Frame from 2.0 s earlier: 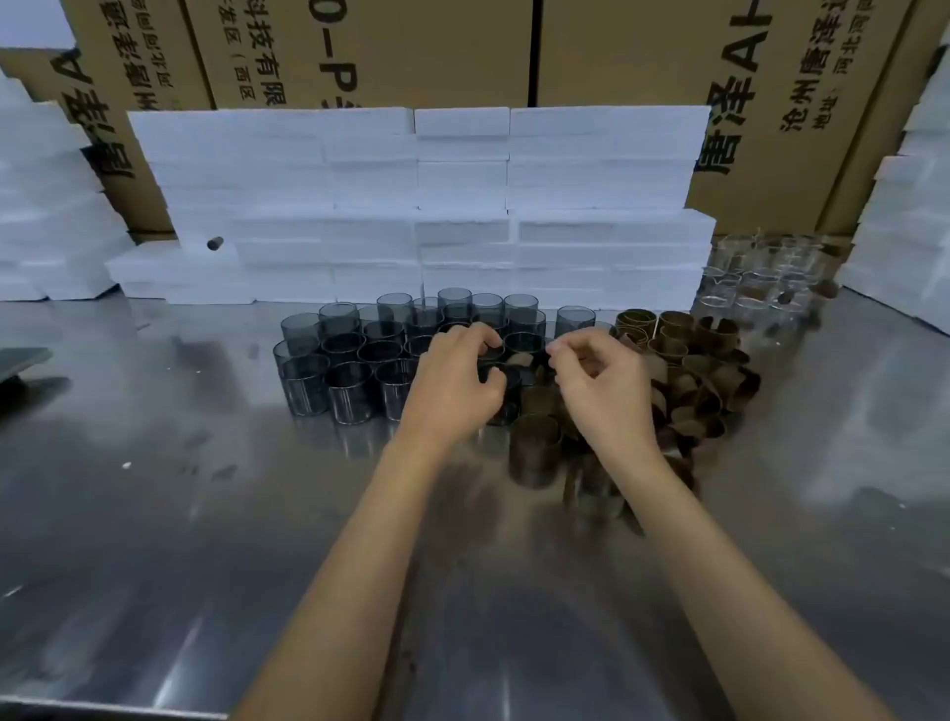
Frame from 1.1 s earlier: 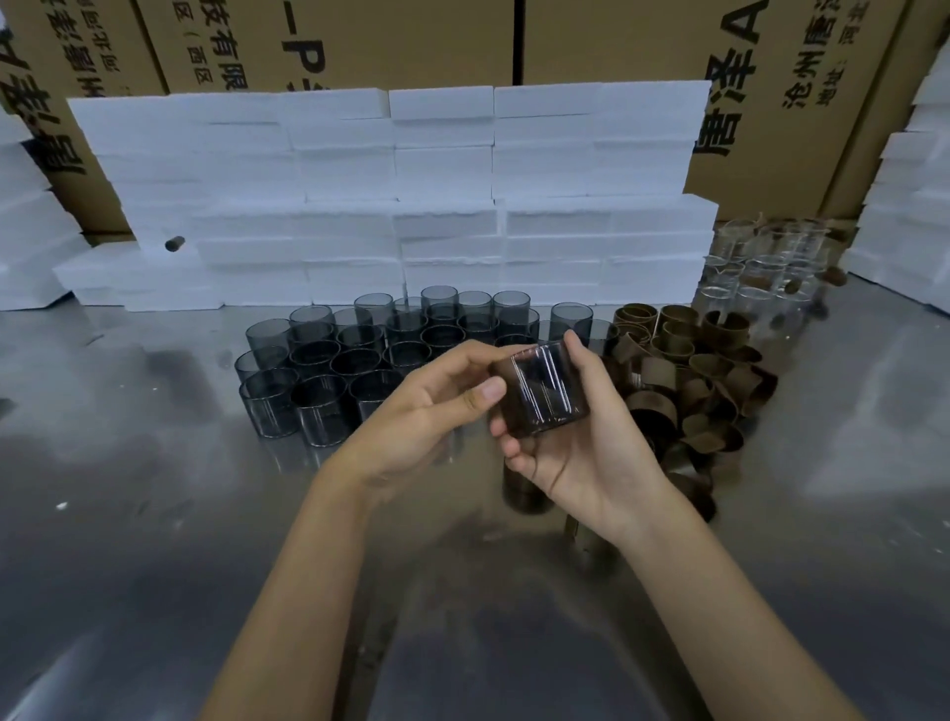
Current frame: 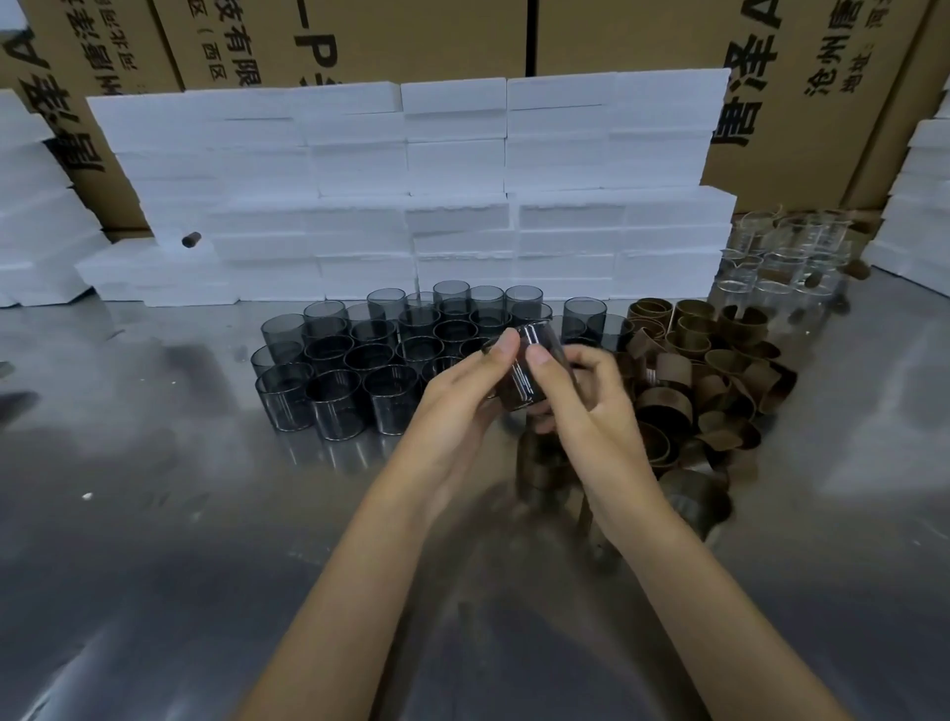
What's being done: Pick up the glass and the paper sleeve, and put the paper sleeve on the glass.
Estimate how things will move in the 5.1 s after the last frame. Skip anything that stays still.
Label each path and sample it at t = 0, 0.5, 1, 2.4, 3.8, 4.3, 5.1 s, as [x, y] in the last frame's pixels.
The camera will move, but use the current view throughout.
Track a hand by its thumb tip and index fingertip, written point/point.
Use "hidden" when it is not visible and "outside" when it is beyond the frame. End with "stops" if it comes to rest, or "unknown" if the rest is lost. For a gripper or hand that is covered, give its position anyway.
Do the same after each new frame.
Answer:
smoky gray glass: [527, 366] [538, 381] [547, 375] [519, 381] [535, 372] [456, 355] [500, 363]
brown paper sleeve: [540, 453] [540, 453] [540, 453] [540, 453] [540, 453] [548, 455] [493, 381]
left hand: [515, 339]/[542, 357] [495, 344]/[560, 375] [530, 351]/[527, 334] [568, 385]/[527, 340] [498, 336]/[534, 325] [427, 325]/[460, 332] [490, 340]/[500, 342]
right hand: [525, 349]/[531, 351] [571, 328]/[470, 393] [584, 346]/[538, 368] [556, 365]/[506, 371] [533, 355]/[548, 362] [517, 482]/[533, 461] [515, 403]/[505, 385]

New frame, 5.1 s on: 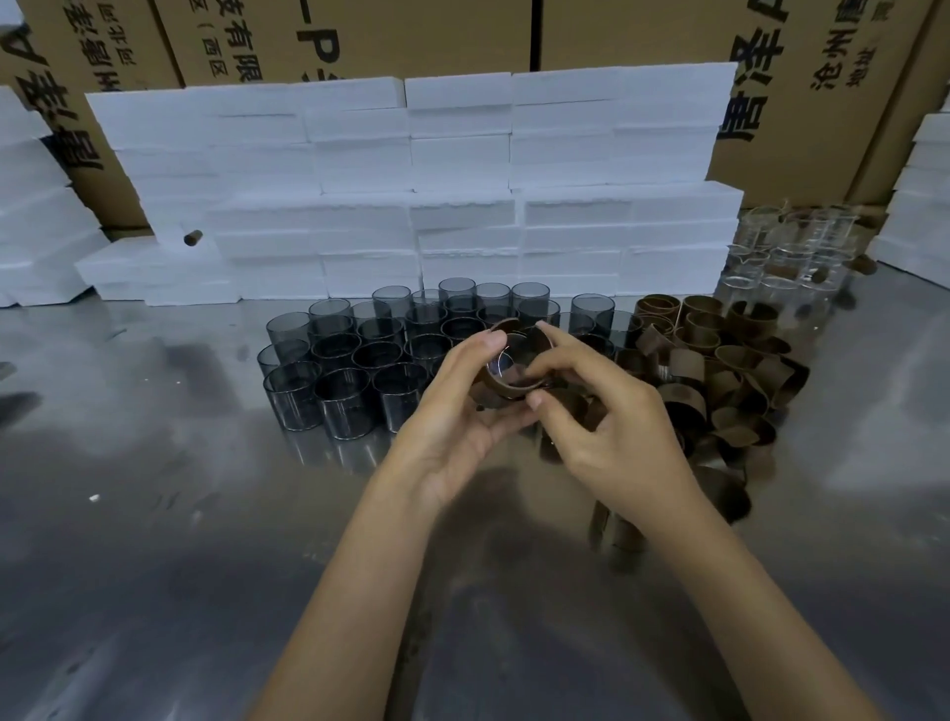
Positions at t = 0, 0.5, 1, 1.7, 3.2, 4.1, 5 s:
smoky gray glass: [515, 360] [565, 386] [576, 384] [557, 426] [587, 411] [613, 400] [543, 395]
brown paper sleeve: [512, 378] [563, 395] [568, 394] [554, 423] [587, 405] [612, 394] [544, 402]
left hand: [506, 336]/[514, 338] [576, 379]/[564, 356] [580, 398]/[575, 349] [539, 362]/[564, 374] [526, 392]/[555, 347] [631, 453]/[611, 350] [487, 347]/[551, 360]
right hand: [532, 400]/[522, 381] [593, 335]/[561, 355] [616, 331]/[565, 360] [578, 343]/[526, 378] [598, 334]/[531, 381] [608, 348]/[555, 369] [570, 351]/[534, 365]

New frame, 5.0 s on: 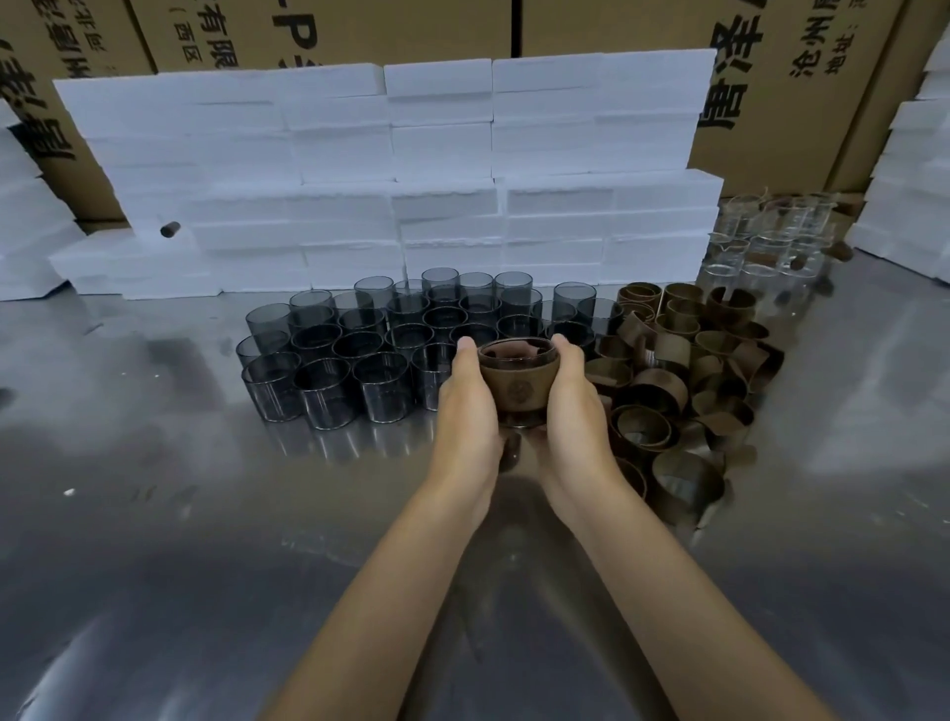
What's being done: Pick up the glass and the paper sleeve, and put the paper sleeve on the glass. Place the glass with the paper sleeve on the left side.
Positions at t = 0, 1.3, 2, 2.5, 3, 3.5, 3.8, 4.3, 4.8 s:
smoky gray glass: [518, 381] [519, 386] [524, 386] [401, 313] [183, 407] [172, 402] stops
brown paper sleeve: [518, 387] [519, 391] [525, 388] [404, 324] [274, 374] [175, 412] stops
smoky gray glass: [273, 388] [273, 388] [273, 388] [273, 388] [273, 388] [265, 395] [252, 390] [511, 310] [551, 361]
left hand: [464, 334]/[526, 346] [465, 342]/[526, 355] [473, 332]/[531, 352] [449, 312]/[394, 269] [217, 400]/[150, 370] [282, 396]/[279, 381] [277, 373]/[261, 374] [486, 300]/[464, 287] [516, 340]/[527, 349]
right hand: [546, 337]/[511, 351] [541, 348]/[499, 391] [547, 350]/[504, 387] [564, 331]/[518, 362] [474, 419]/[483, 435] [500, 416]/[503, 420] [498, 412]/[499, 414] [576, 302]/[524, 323] [594, 322]/[526, 350]

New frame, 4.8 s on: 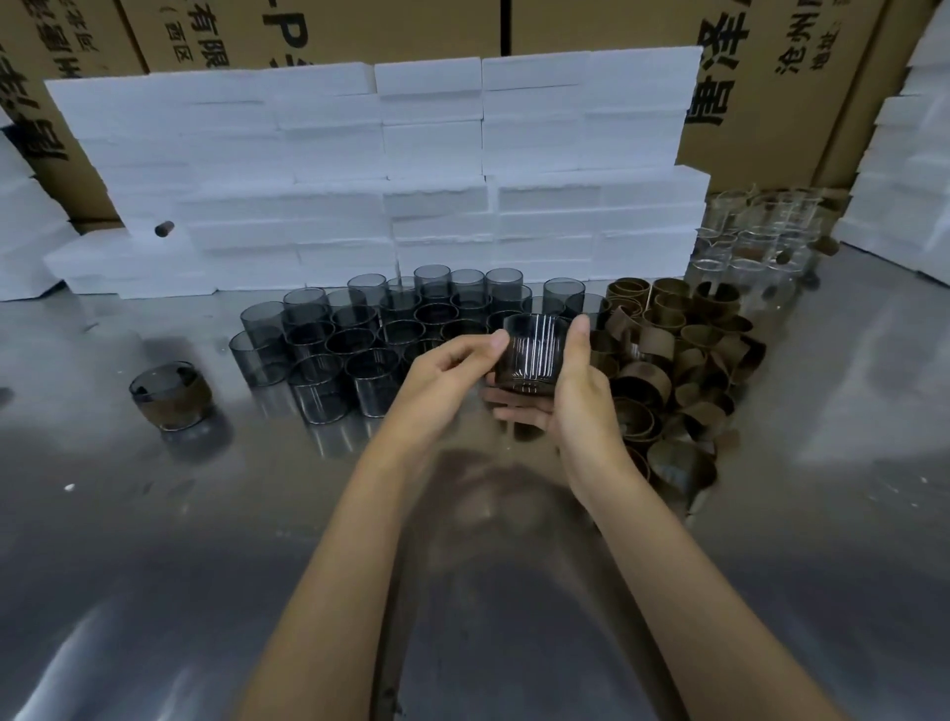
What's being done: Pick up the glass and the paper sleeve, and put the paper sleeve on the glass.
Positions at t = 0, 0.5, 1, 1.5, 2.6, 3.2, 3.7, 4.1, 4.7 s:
smoky gray glass: [531, 354] [523, 349] [525, 352] [513, 353] [503, 358] [512, 356] [520, 339] [510, 340] [510, 345]
left hand: [500, 334]/[513, 343] [534, 316]/[545, 340] [519, 319]/[512, 323] [501, 308]/[521, 334] [517, 311]/[541, 360] [501, 306]/[527, 340] [488, 343]/[502, 302] [525, 371]/[505, 314] [482, 330]/[499, 307]
right hand: [576, 316]/[512, 344] [525, 313]/[520, 329] [566, 314]/[510, 336] [506, 327]/[513, 337] [513, 321]/[479, 372] [554, 333]/[499, 358] [559, 334]/[517, 338] [551, 335]/[511, 336] [547, 334]/[510, 341]

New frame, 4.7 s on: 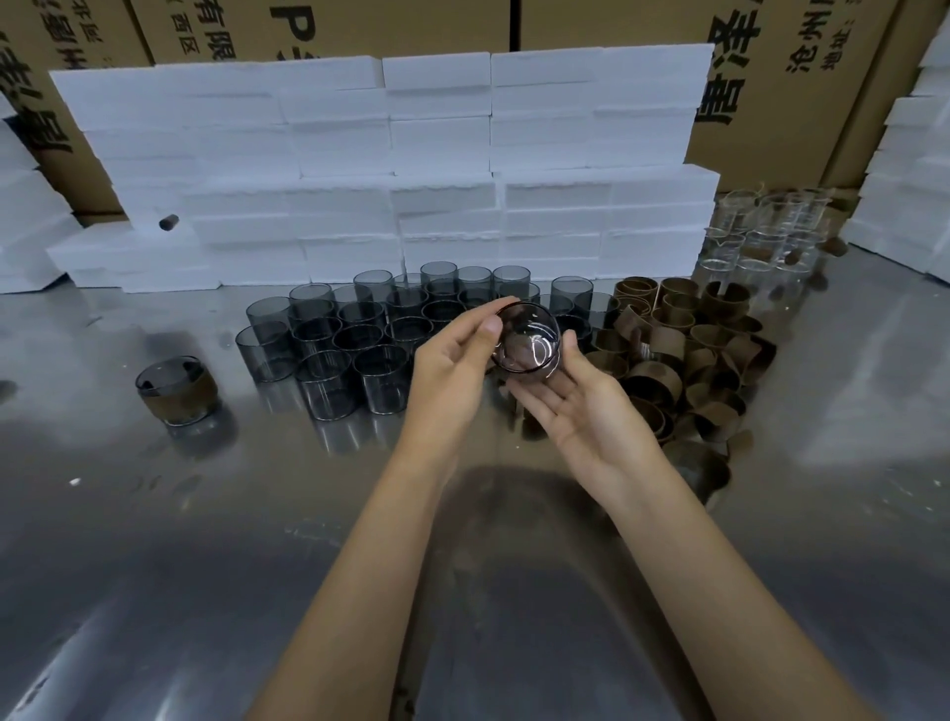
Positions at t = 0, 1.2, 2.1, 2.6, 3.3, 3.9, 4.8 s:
smoky gray glass: [525, 342] [523, 340] [504, 338] [522, 354] [556, 376] [567, 385] [550, 413]
brown paper sleeve: [532, 409] [532, 409] [528, 324] [541, 352] [557, 381] [560, 385] [551, 401]
left hand: [494, 327]/[512, 304] [527, 326]/[511, 297] [537, 350]/[512, 308] [543, 361]/[526, 320] [561, 396]/[568, 342] [560, 414]/[571, 351] [534, 340]/[564, 361]
right hand: [560, 332]/[522, 339] [570, 320]/[534, 324] [503, 362]/[543, 329] [568, 310]/[585, 294] [583, 303]/[541, 351] [614, 304]/[565, 357] [545, 355]/[524, 365]

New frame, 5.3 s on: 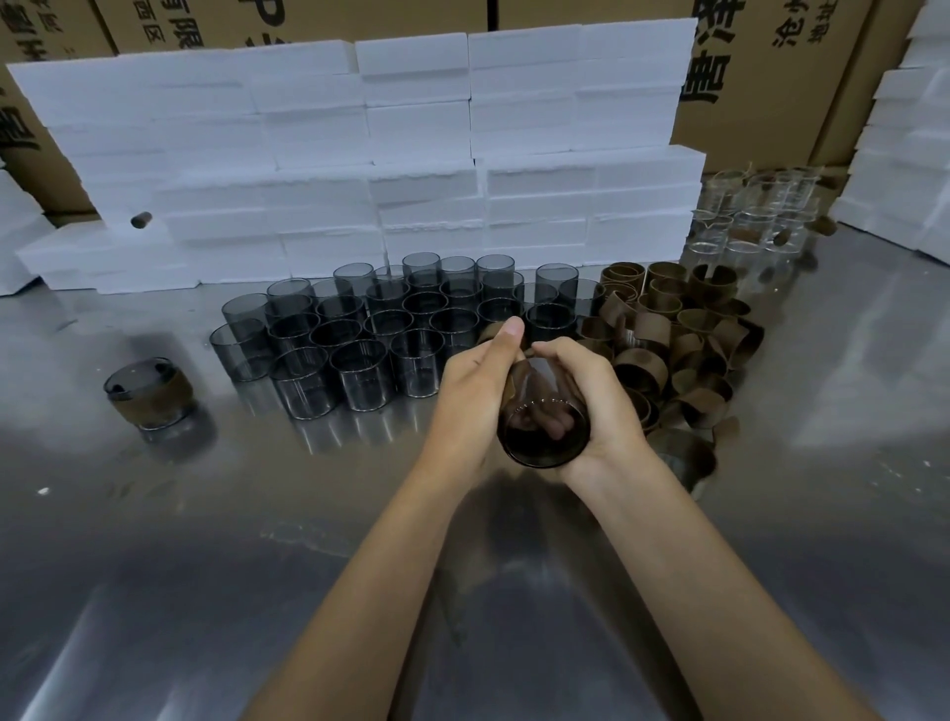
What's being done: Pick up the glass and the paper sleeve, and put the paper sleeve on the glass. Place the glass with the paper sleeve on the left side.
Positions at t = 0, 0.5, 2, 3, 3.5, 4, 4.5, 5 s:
smoky gray glass: [542, 412] [544, 381] [510, 313] [210, 429] [157, 385] [144, 384] stops
brown paper sleeve: [540, 398] [542, 380] [510, 311] [215, 449] [163, 395] [144, 394] stops
smoky gray glass: [240, 352] [240, 352] [240, 352] [240, 352] [240, 352] [240, 359] [334, 251] [529, 330]
left hand: [520, 320]/[540, 377] [471, 290]/[512, 333] [474, 317]/[476, 301] [252, 425]/[194, 410] [193, 391]/[120, 358] [249, 363]/[233, 356] [345, 237]/[309, 226] [511, 310]/[506, 306]
right hand: [525, 346]/[516, 359] [537, 327]/[491, 356] [538, 329]/[533, 309] [512, 354]/[500, 351] [508, 360]/[497, 359] [505, 362]/[491, 366] [515, 339]/[499, 346] [551, 321]/[503, 323]

